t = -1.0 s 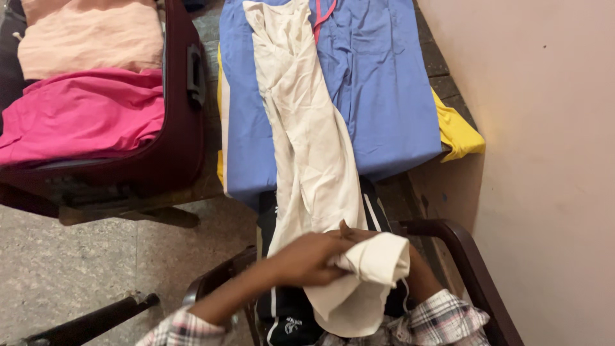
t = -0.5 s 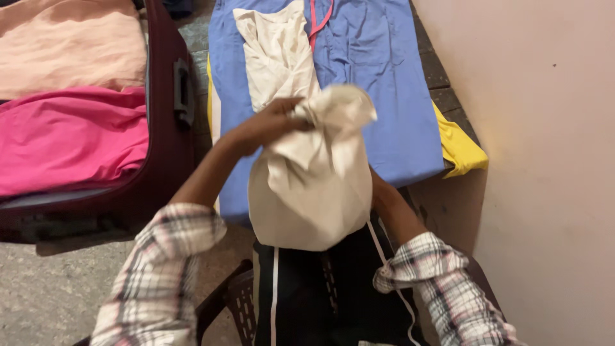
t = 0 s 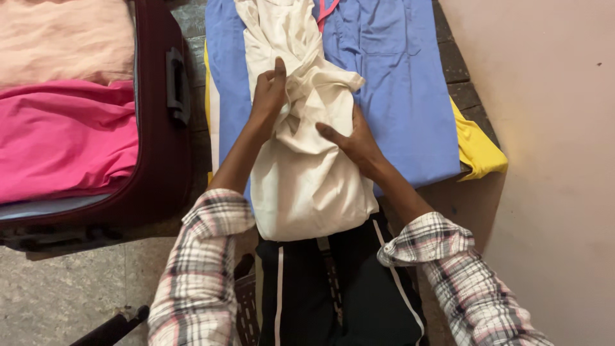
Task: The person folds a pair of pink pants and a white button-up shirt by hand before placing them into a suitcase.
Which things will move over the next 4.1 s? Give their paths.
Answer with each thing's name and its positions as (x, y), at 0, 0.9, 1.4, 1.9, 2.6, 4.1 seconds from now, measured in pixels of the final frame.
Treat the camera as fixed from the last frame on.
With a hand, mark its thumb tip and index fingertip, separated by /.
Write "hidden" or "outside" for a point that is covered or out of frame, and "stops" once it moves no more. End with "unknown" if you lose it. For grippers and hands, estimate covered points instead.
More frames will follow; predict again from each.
white garment: (307, 135) (303, 135) (300, 133) (302, 134) (289, 142) (312, 215)
left hand: (280, 63)/(277, 75) (272, 85)/(249, 84) (253, 81)/(239, 83) (294, 105)/(287, 84) (301, 228)/(287, 190) (290, 213)/(292, 192)
right hand: (320, 125)/(332, 98) (307, 127)/(342, 76) (317, 87)/(335, 75) (308, 109)/(308, 85) (333, 190)/(328, 150) (359, 211)/(348, 203)

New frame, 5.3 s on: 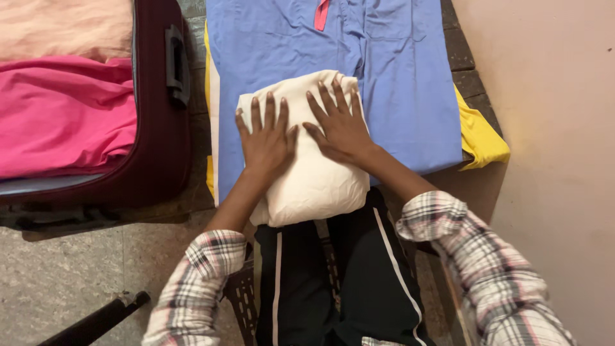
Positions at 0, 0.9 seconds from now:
left hand: (296, 125)/(284, 97) (286, 131)/(275, 106)

